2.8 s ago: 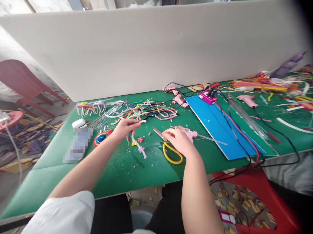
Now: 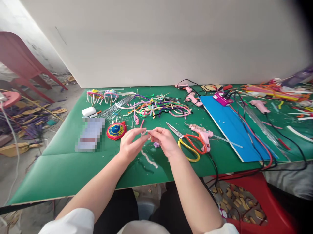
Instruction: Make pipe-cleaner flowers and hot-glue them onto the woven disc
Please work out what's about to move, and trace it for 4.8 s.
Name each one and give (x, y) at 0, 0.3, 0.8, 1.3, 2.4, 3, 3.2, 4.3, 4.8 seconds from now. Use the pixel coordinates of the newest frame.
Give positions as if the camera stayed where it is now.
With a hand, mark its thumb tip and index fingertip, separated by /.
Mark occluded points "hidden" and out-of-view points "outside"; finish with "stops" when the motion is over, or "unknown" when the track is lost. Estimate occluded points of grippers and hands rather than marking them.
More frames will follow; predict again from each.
pale pink twisted pipe cleaner: (145, 153) (146, 152) (148, 152) (146, 148) (141, 152) (142, 152) (142, 153) (142, 151) (138, 149)
left hand: (146, 139)/(151, 136) (148, 140)/(151, 138) (146, 135)/(147, 136) (150, 138)/(148, 134) (147, 138)/(147, 139) (149, 137)/(149, 134) (148, 138)/(149, 136) (148, 135)/(143, 127) (147, 135)/(146, 131)

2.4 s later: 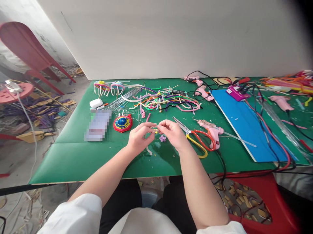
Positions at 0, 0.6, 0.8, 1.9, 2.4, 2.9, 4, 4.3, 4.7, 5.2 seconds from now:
pale pink twisted pipe cleaner: (148, 146) (148, 145) (148, 146) (149, 145) (144, 142) (147, 143) (143, 143) (142, 143) (141, 149) (146, 141)
left hand: (154, 132)/(154, 133) (155, 131)/(155, 128) (154, 132)/(156, 130) (154, 129)/(150, 121) (154, 129)/(153, 125) (153, 129)/(153, 128) (154, 132)/(159, 126) (149, 130)/(151, 126) (150, 131)/(152, 130) (148, 131)/(151, 130)
right hand: (158, 126)/(158, 129) (157, 125)/(157, 129) (156, 126)/(156, 129) (156, 125)/(156, 128) (157, 124)/(157, 128) (156, 126)/(156, 127) (154, 125)/(156, 125) (151, 126)/(153, 127) stops

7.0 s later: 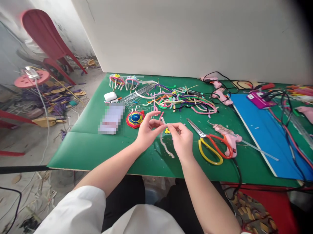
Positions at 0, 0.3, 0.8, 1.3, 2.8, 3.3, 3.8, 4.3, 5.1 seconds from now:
pale pink twisted pipe cleaner: (162, 139) (159, 140) (160, 143) (160, 139) (158, 137) (161, 138) (157, 140) stops
left hand: (167, 127)/(161, 114) (167, 127)/(165, 116) (165, 131)/(172, 131) (166, 127)/(167, 126) (166, 124)/(163, 124) (167, 125)/(163, 121) (168, 128)/(167, 126) (169, 129)/(168, 129) (169, 129)/(167, 130)

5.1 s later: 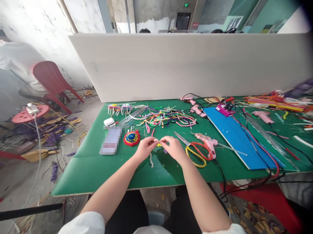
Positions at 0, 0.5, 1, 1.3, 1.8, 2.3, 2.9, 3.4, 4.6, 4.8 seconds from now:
right hand: (161, 142)/(160, 144) (159, 142)/(158, 144) (159, 139)/(158, 139) (159, 139)/(159, 142) (157, 139)/(157, 141) (158, 141)/(160, 143) (160, 141)/(159, 143) (158, 140)/(156, 139) (160, 141)/(158, 143) (159, 140)/(158, 142)

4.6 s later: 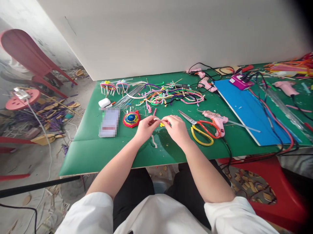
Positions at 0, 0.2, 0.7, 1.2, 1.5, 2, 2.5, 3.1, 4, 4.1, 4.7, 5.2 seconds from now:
pale pink twisted pipe cleaner: (153, 136) (153, 136) (152, 139) (152, 139) (155, 133) (171, 130) (166, 116) (151, 111) (154, 111) (154, 112) (159, 110) (160, 122)

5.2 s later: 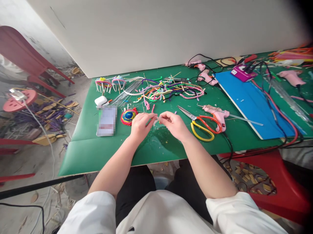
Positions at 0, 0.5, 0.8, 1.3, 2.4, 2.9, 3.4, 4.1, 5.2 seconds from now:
left hand: (155, 119)/(157, 116) (156, 120)/(156, 112) (156, 117)/(156, 114) (155, 118)/(158, 113) (158, 119)/(155, 113) (157, 116)/(148, 110) (156, 116)/(146, 111) (161, 121)/(154, 108) (159, 120)/(154, 108)

